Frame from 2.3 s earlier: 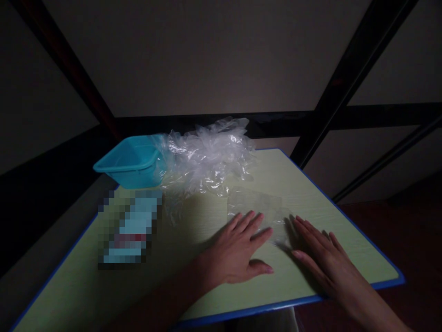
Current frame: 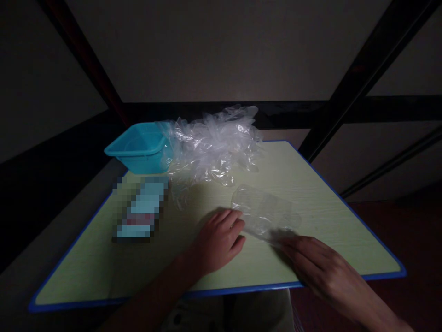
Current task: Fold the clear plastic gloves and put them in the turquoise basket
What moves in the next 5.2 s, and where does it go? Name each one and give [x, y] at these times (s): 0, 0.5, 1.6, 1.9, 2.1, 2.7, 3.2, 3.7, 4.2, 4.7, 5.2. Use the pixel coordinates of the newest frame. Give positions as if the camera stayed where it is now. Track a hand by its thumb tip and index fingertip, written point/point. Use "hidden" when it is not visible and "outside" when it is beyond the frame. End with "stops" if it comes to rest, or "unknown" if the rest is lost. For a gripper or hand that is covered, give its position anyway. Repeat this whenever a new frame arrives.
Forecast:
clear plastic glove: [264, 217] [266, 220] [265, 216] [264, 214] [263, 214] [263, 214] [266, 215] [269, 217] [283, 273] [241, 245] [243, 243]
left hand: [242, 237]/[245, 230] [241, 234]/[246, 227] [239, 234]/[245, 228] [242, 236]/[244, 228] [239, 228]/[244, 226] [238, 225]/[243, 227] [238, 225]/[244, 225] [234, 220]/[239, 225] [223, 245]/[229, 250] [215, 214]/[212, 218] [210, 214]/[208, 205]
right hand: [293, 258]/[276, 251] [316, 262]/[293, 245] [263, 243]/[255, 242] [267, 241]/[253, 237] [266, 236]/[259, 234] [271, 238]/[270, 249] [296, 249]/[288, 247] [315, 238]/[309, 237] [342, 250]/[349, 261] [266, 213]/[271, 216] [260, 210]/[262, 203]

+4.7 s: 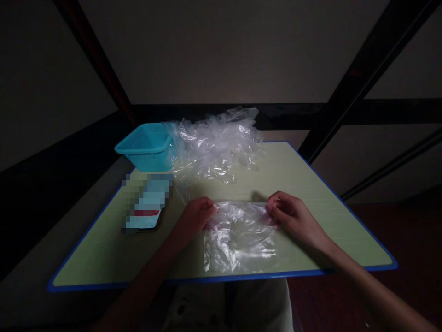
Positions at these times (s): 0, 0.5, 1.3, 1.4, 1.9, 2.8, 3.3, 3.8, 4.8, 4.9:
clear plastic glove: [241, 236] [243, 235] [238, 228] [237, 228] [240, 231] [227, 222] [226, 214] [226, 216] [221, 226] [220, 227]
left hand: [217, 208]/[214, 212] [212, 208]/[210, 200] [211, 203]/[205, 197] [211, 203]/[205, 197] [211, 212]/[207, 197] [198, 228]/[187, 204] [196, 238]/[194, 219] [200, 243]/[208, 231] [193, 249]/[206, 245] [194, 248]/[206, 244]
right hand: [265, 207]/[269, 210] [259, 205]/[262, 199] [257, 209]/[260, 198] [257, 210]/[260, 198] [257, 211]/[260, 199] [237, 188]/[230, 179] [221, 252]/[224, 243] [230, 230]/[229, 241] [216, 193]/[220, 202] [215, 193]/[219, 202]

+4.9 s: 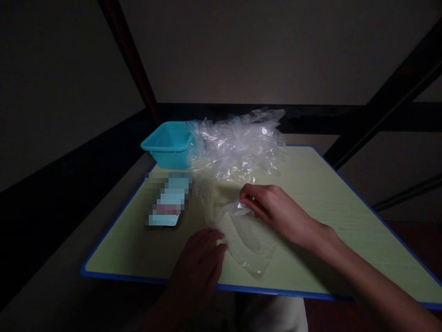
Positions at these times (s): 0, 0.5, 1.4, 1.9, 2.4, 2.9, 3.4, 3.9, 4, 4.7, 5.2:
clear plastic glove: [245, 235] [248, 234] [248, 234] [247, 236] [248, 236] [245, 232] [250, 247] [252, 249] [255, 249] [257, 242] [256, 242]
left hand: [216, 253]/[229, 251] [225, 249]/[237, 239] [222, 246]/[234, 241] [219, 247]/[229, 243] [223, 213]/[227, 211] [201, 197]/[200, 203] [217, 197]/[216, 203] [224, 194]/[224, 199] [226, 193]/[226, 197] [216, 190]/[217, 181] [208, 208]/[216, 206]
right hand: [241, 199]/[243, 208] [233, 190]/[231, 195] [231, 192]/[227, 198] [234, 199]/[229, 203] [246, 202]/[241, 206] [274, 294]/[255, 250] [290, 294]/[265, 273] [248, 242]/[250, 246] [251, 228]/[250, 234] [257, 213]/[254, 204] [257, 211]/[257, 218]

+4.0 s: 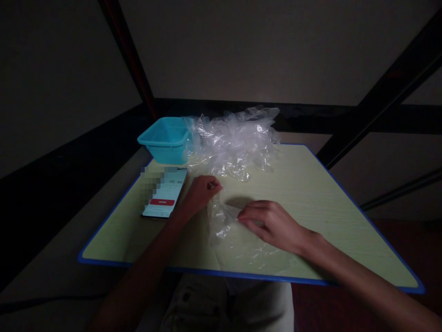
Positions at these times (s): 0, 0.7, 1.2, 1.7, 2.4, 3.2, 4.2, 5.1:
clear plastic glove: [245, 238] [247, 232] [246, 232] [248, 234] [251, 234] [251, 227] [246, 223] [248, 226]
left hand: [220, 187]/[219, 191] [210, 184]/[212, 176] [202, 200]/[210, 199] [213, 225]/[216, 224] [222, 239]/[228, 228] [225, 240]/[230, 226] [211, 191]/[206, 185] [227, 189]/[223, 191]
right hand: [241, 219]/[240, 225] [248, 205]/[246, 197] [248, 203]/[248, 210] [244, 216]/[242, 219] [246, 220]/[240, 218] [238, 170]/[233, 165] [247, 253]/[235, 224] [248, 254]/[235, 225]

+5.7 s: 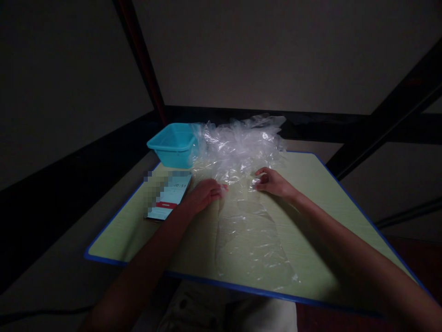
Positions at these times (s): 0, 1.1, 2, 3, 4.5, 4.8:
clear plastic glove: [250, 232] [253, 245] [255, 247] [252, 247] [253, 249] [256, 249]
left hand: [221, 186]/[216, 187] [217, 229]/[218, 234] [217, 252]/[219, 260] [226, 263]/[225, 254] [247, 260]/[245, 220] [247, 254]/[245, 220]
right hand: [253, 188]/[256, 178] [281, 232]/[279, 239] [243, 206]/[239, 190] [278, 234]/[275, 234] [257, 239]/[251, 214] [272, 238]/[266, 213]

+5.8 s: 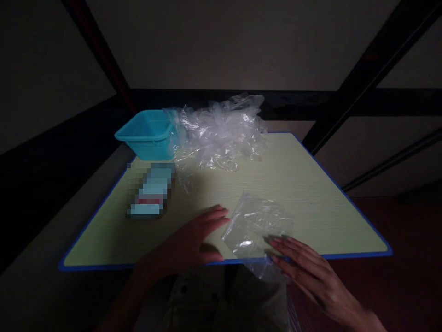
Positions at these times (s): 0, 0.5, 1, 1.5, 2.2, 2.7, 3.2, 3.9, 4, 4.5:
clear plastic glove: [257, 232] [264, 230] [268, 231] [271, 235] [262, 231] [265, 231] [249, 230] [254, 230] [255, 227] [255, 213]
left hand: [221, 255]/[231, 220] [234, 251]/[245, 234] [238, 234]/[242, 236] [241, 233]/[242, 235] [243, 235]/[240, 237] [247, 236]/[244, 238] [224, 237]/[224, 241] [227, 232]/[231, 235] [226, 229]/[232, 233] [230, 212]/[222, 223]
right hand: [285, 269]/[269, 258] [298, 260]/[289, 245] [302, 264]/[290, 247] [298, 266]/[291, 238] [266, 252]/[249, 208] [281, 257]/[265, 241] [268, 254]/[254, 247] [283, 254]/[262, 242] [282, 249]/[264, 241] [274, 215]/[278, 230]

